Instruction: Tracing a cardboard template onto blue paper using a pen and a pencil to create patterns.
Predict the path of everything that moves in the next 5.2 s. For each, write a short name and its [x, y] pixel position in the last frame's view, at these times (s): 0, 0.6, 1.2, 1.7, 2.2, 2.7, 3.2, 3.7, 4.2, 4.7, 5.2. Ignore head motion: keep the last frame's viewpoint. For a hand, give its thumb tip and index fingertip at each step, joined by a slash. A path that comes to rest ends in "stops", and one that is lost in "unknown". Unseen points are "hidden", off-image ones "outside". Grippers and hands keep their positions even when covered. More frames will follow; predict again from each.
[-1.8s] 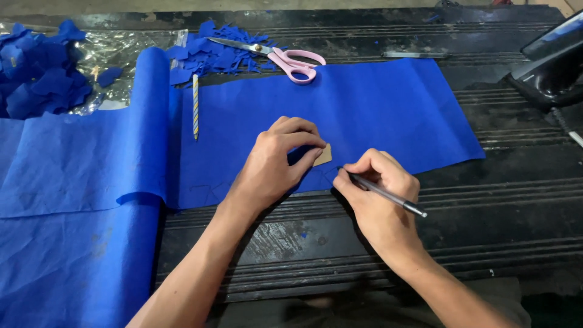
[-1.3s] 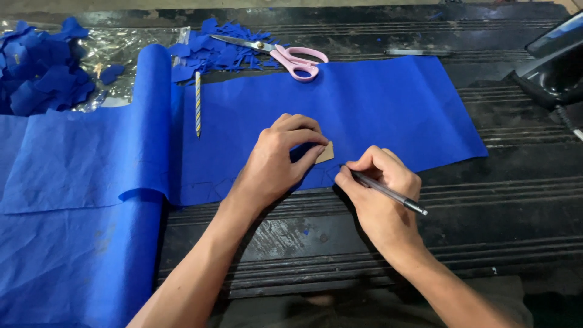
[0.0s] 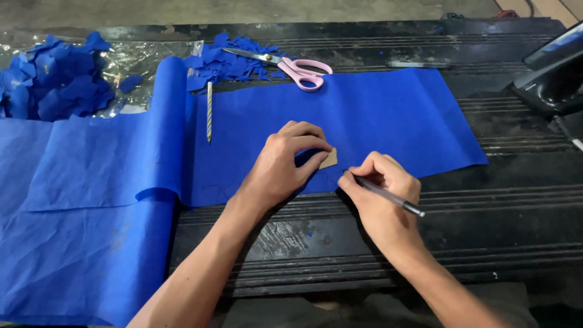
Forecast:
black and silver pen: [386, 194] [433, 166] [398, 143] [393, 152] [393, 153] [395, 155] [394, 155] [396, 154] [395, 156] [416, 143] [419, 152]
small cardboard template: [328, 159] [326, 159] [324, 161] [322, 160] [322, 161] [323, 161] [323, 161] [324, 161] [325, 161] [318, 180] [327, 180]
left hand: [326, 154]/[329, 150] [323, 173]/[327, 153] [322, 173]/[327, 154] [317, 173]/[325, 153] [317, 173]/[324, 155] [317, 172]/[326, 153] [317, 172]/[325, 153] [318, 174]/[327, 154] [318, 174]/[327, 154] [332, 182]/[321, 165] [345, 186]/[345, 154]
right hand: [352, 173]/[358, 179] [378, 164]/[379, 154] [352, 173]/[351, 158] [348, 178]/[348, 166] [348, 179]/[349, 170] [346, 177]/[348, 168] [346, 180]/[349, 171] [349, 179]/[351, 171] [347, 178]/[349, 170] [359, 147]/[363, 136] [366, 165]/[367, 148]

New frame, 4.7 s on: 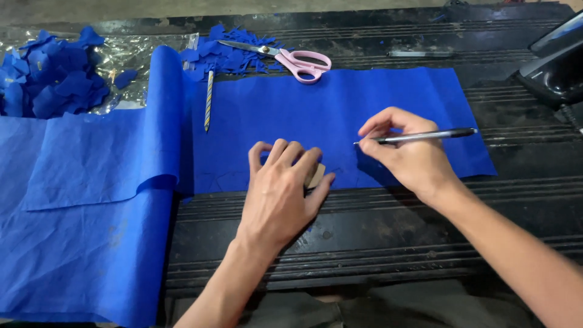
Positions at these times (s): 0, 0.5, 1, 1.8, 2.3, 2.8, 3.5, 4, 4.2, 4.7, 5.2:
black and silver pen: [416, 137] [420, 145] [412, 153] [408, 158] [409, 159] [409, 158] [409, 159] [409, 162] [428, 150] [433, 163] [429, 167]
left hand: [330, 178]/[318, 160] [343, 182]/[343, 149] [341, 176]/[342, 147] [343, 171]/[342, 147] [342, 173]/[342, 149] [342, 173]/[342, 149] [344, 172]/[343, 148] [344, 173]/[343, 149] [343, 175]/[342, 149] [327, 168]/[323, 155] [351, 169]/[330, 140]
right hand: [358, 141]/[361, 129] [365, 159]/[366, 142] [354, 163]/[364, 153] [357, 164]/[367, 164] [358, 166]/[368, 166] [359, 166]/[369, 167] [357, 163]/[367, 166] [356, 167]/[369, 169] [369, 144]/[380, 143] [377, 171]/[384, 170] [375, 175]/[379, 175]

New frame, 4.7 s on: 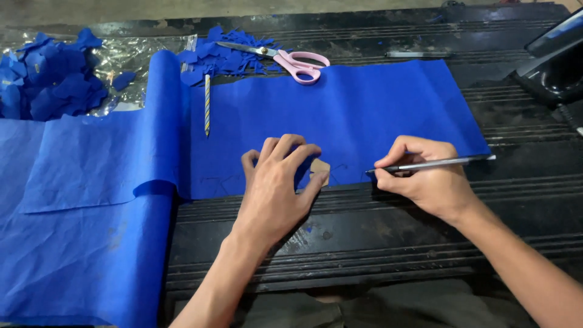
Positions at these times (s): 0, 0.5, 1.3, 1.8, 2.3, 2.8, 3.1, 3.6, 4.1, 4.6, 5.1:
left hand: [325, 169]/[321, 157] [349, 171]/[328, 142] [349, 172]/[328, 143] [349, 173]/[327, 144] [350, 174]/[328, 142] [349, 175]/[329, 143] [350, 175]/[329, 143] [349, 171]/[351, 145] stops
right hand: [374, 172]/[382, 171] [373, 176]/[377, 176] [371, 182]/[382, 182] [369, 181]/[381, 182] [371, 176]/[381, 180] [371, 173]/[382, 177] [371, 171]/[383, 175] [375, 164]/[386, 168] [379, 161]/[387, 167] [372, 169]/[381, 169] [371, 165]/[385, 172]

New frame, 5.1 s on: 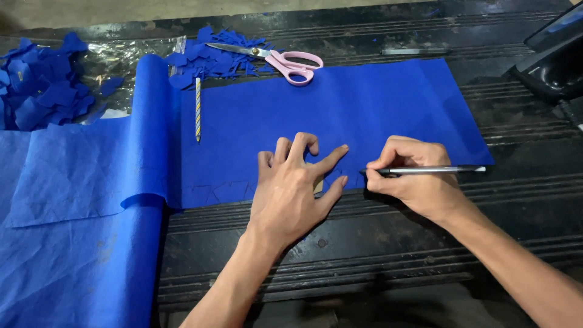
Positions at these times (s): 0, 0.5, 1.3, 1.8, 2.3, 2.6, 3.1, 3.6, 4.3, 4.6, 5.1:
black and silver pen: [423, 169] [423, 172] [423, 171] [423, 173] [423, 176] [423, 177] [423, 182] [423, 185] [439, 153] [446, 153] [434, 189]
small cardboard template: [318, 185] [319, 185] [318, 186] [318, 186] [319, 186] [319, 186] [319, 185] [318, 185] [313, 180] [308, 181] [343, 162]
left hand: [345, 177]/[345, 148] [345, 177]/[345, 149] [344, 177]/[344, 148] [345, 178]/[345, 147] [346, 178]/[346, 148] [345, 179]/[345, 149] [345, 178]/[345, 149] [345, 178]/[345, 148] [328, 182]/[323, 151] [318, 184]/[326, 159] [348, 157]/[361, 139]
right hand: [366, 169]/[381, 177] [366, 171]/[382, 176] [365, 172]/[381, 179] [367, 169]/[383, 178] [365, 172]/[383, 179] [365, 179]/[384, 185] [363, 187]/[380, 191] [362, 193]/[381, 194] [390, 132]/[392, 147] [392, 127]/[393, 143] [382, 180]/[383, 168]

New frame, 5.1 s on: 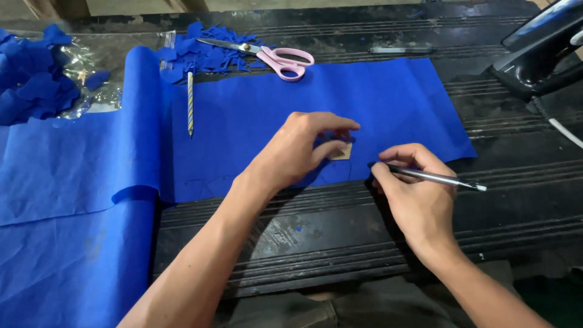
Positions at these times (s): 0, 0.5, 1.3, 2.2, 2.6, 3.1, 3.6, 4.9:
black and silver pen: [426, 176] [412, 178] [412, 187] [398, 175] [396, 174] [397, 175] [396, 175] [400, 180]
left hand: [345, 146]/[357, 128] [343, 152]/[347, 146] [344, 152]/[348, 146] [342, 154]/[349, 150] stops
right hand: [378, 169]/[378, 157] [363, 170]/[368, 162] [363, 173]/[368, 169] [348, 163]/[356, 160] [350, 161]/[358, 162] [351, 164]/[357, 164] [350, 163]/[358, 164] [362, 163]/[370, 167]

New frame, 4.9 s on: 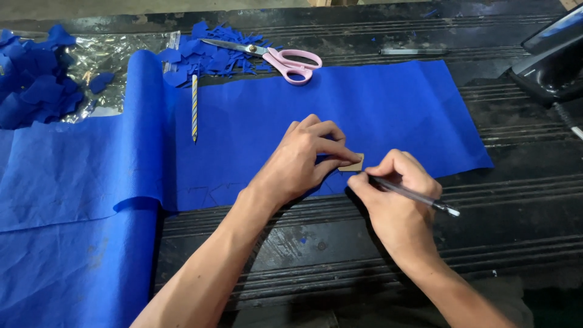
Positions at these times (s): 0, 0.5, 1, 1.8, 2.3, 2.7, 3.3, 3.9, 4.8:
black and silver pen: [410, 194] [420, 192] [406, 189] [404, 192] [405, 193] [410, 193] [415, 194] [409, 194] [436, 153]
small cardboard template: [352, 163] [350, 162] [349, 161] [350, 160] [350, 160] [351, 160] [351, 160] [351, 160] [316, 164]
left hand: [349, 163]/[354, 161] [349, 160]/[353, 159] [351, 158]/[353, 156] [350, 157]/[353, 156] [350, 158]/[352, 156] [351, 158]/[353, 156] [350, 158]/[352, 156] [351, 159]/[354, 156] [316, 184]/[321, 161]
right hand: [369, 174]/[378, 179] [371, 175]/[379, 178] [357, 176]/[362, 174] [360, 174]/[366, 178] [361, 174]/[371, 179] [367, 172]/[376, 179] [369, 173]/[377, 179] [368, 173]/[375, 179] [382, 178]/[382, 169]

